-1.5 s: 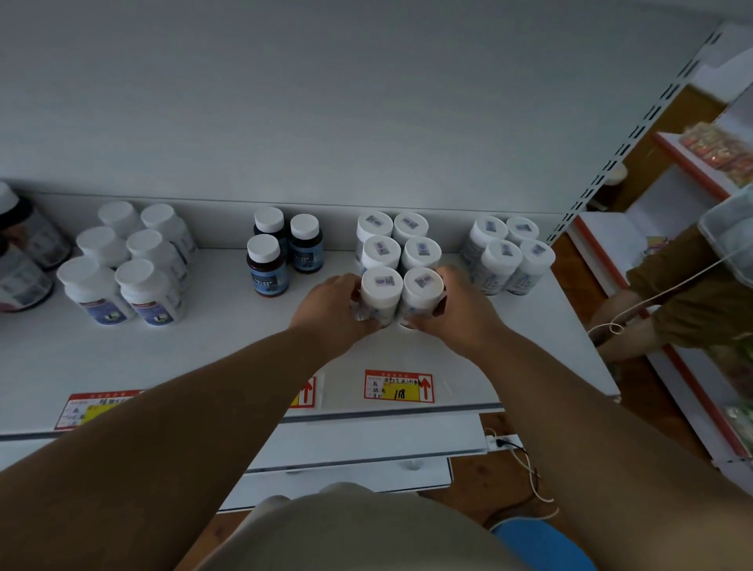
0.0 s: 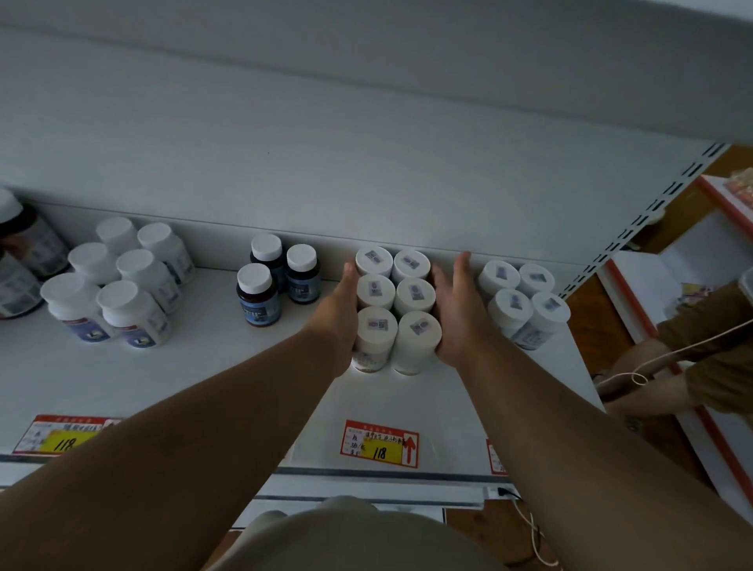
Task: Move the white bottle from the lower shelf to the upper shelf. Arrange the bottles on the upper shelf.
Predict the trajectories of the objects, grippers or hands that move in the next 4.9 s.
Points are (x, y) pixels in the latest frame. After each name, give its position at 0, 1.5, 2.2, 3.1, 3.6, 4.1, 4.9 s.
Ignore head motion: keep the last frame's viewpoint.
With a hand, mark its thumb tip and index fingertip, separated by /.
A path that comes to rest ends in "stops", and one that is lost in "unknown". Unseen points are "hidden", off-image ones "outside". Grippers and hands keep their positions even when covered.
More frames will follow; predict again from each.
dark bottle with blue label: (259, 295) (259, 295) (259, 295) (238, 304) (240, 304) (258, 289) (254, 290)
dark bottle with blue label: (302, 273) (302, 273) (302, 273) (295, 273) (287, 284) (296, 272) (297, 268)
left hand: (354, 263)/(385, 281) (309, 304)/(313, 279) (222, 287)/(221, 264) (247, 320)/(233, 284) (245, 321)/(236, 282) (258, 305)/(248, 274) (246, 263)/(252, 242)
right hand: (459, 251)/(407, 259) (449, 281)/(443, 267) (290, 272)/(304, 250) (293, 261)/(303, 250) (264, 248)/(273, 245) (296, 259)/(297, 243) (298, 239)/(307, 250)

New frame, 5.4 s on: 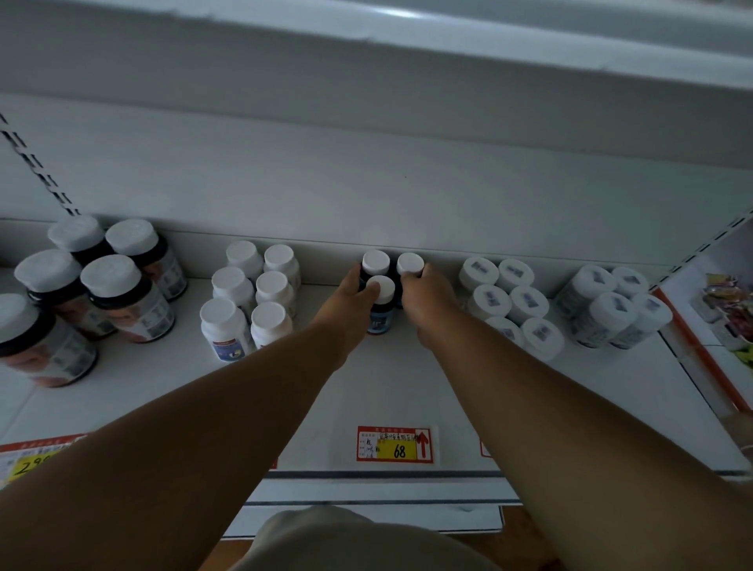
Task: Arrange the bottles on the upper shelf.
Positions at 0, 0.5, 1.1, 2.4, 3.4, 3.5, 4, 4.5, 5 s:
left hand: (377, 284)/(375, 259) (376, 281)/(375, 260) (341, 339)/(326, 300) (222, 345)/(207, 298) (188, 290)/(204, 285) (198, 270)/(229, 286) (214, 263)/(249, 277) (218, 342)/(218, 312) (237, 347)/(219, 317)
right hand: (408, 266)/(410, 271) (411, 273)/(417, 286) (377, 304)/(375, 298) (256, 346)/(283, 310) (303, 286)/(314, 289) (308, 269)/(307, 281) (307, 255)/(267, 265) (242, 320)/(283, 298) (247, 349)/(275, 316)

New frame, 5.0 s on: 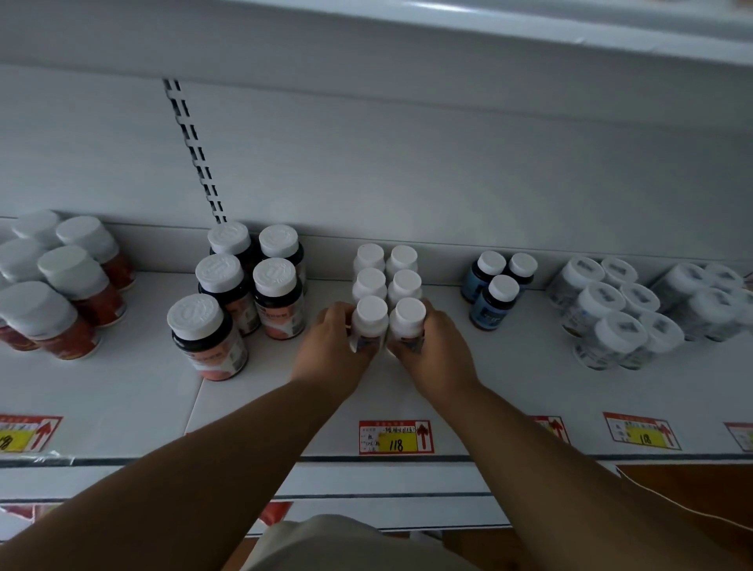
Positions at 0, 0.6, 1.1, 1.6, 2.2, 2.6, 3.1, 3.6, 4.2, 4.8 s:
large dark bottle with pink label: (207, 337) (207, 337) (207, 337) (207, 337) (221, 337) (227, 337) (223, 337) (211, 333) stops
left hand: (379, 342)/(356, 315) (370, 384)/(345, 349) (259, 369)/(249, 347) (143, 286)/(143, 268) (192, 246)/(227, 259) (195, 250)/(233, 261) (189, 362)/(189, 315) (200, 359)/(197, 320) (186, 367)/(169, 325) outside
right hand: (385, 344)/(404, 314) (383, 364)/(418, 306) (290, 356)/(324, 297) (252, 297)/(280, 273) (301, 241)/(271, 267) (299, 245)/(274, 264) (256, 337)/(285, 319) (195, 362)/(230, 335) (199, 365)/(229, 321) (72, 391)/(94, 341)

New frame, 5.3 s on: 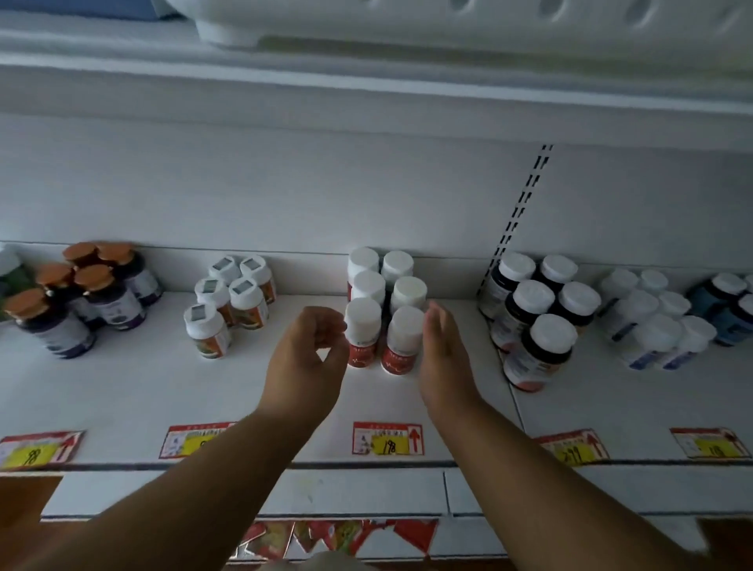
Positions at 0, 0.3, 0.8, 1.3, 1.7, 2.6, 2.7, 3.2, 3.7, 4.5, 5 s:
white bottle with red label: (402, 339) (402, 339) (411, 343) (411, 342) (417, 336) (415, 329) stops
left hand: (343, 336)/(342, 322) (331, 288)/(337, 284) (360, 269)/(385, 283) (354, 269)/(377, 286) (386, 353)/(361, 322) (393, 348)/(366, 311) (392, 347)/(365, 310) (389, 351)/(359, 307) (339, 281)/(339, 284) (352, 265)/(358, 286) (323, 305)/(336, 277)
right hand: (430, 308)/(420, 295) (450, 287)/(417, 284) (446, 271)/(400, 279) (447, 270)/(403, 277) (393, 352)/(417, 321) (389, 352)/(420, 304) (391, 349)/(409, 302) (390, 350)/(403, 302) (456, 277)/(433, 287) (450, 259)/(413, 270) (432, 289)/(442, 262)

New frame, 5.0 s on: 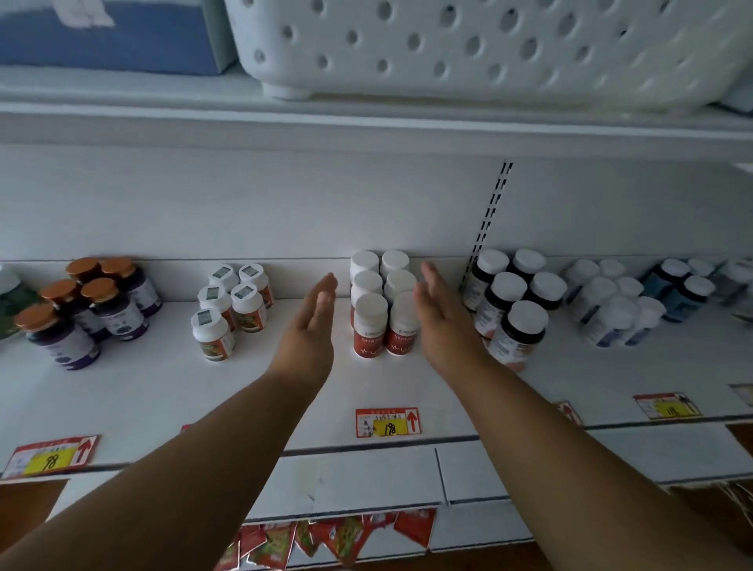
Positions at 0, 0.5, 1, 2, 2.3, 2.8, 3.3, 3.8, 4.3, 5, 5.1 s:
left hand: (323, 301)/(332, 276) (249, 347)/(259, 316) (159, 307)/(169, 289) (199, 274)/(241, 282) (189, 281)/(220, 285) (225, 345)/(211, 320) (227, 342)/(206, 329) (221, 345)/(201, 324) (161, 389)/(144, 363) outside outside/(19, 312)
right hand: (419, 280)/(425, 257) (289, 341)/(301, 295) (236, 305)/(245, 297) (261, 269)/(251, 286) (263, 267)/(264, 285) (241, 319)/(265, 307) (237, 317)/(270, 305) (232, 328)/(246, 317) (174, 363)/(188, 345) (52, 314)/(82, 313) (70, 300)/(95, 302)

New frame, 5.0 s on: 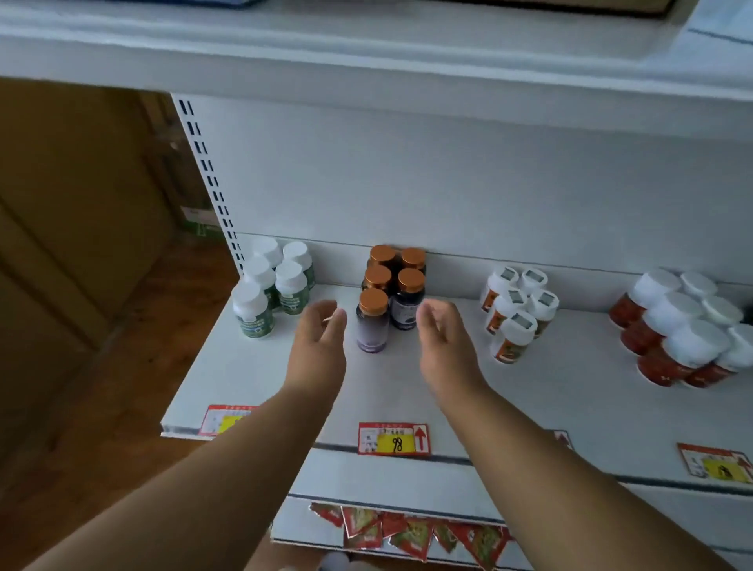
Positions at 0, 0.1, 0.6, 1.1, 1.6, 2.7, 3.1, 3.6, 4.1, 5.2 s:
left hand: (339, 308)/(340, 301) (335, 295)/(342, 291) (361, 259)/(369, 268) (373, 262)/(388, 279) (360, 271)/(363, 268) (383, 338)/(368, 309) (355, 360)/(338, 327) (289, 348)/(277, 320) (201, 266)/(208, 253) (222, 307)/(240, 278)
right hand: (420, 302)/(418, 302) (429, 290)/(420, 291) (442, 252)/(423, 266) (432, 249)/(406, 270) (439, 258)/(430, 273) (379, 334)/(392, 315) (383, 356)/(396, 331) (320, 356)/(328, 332) (275, 269)/(277, 274) (288, 304)/(300, 276)

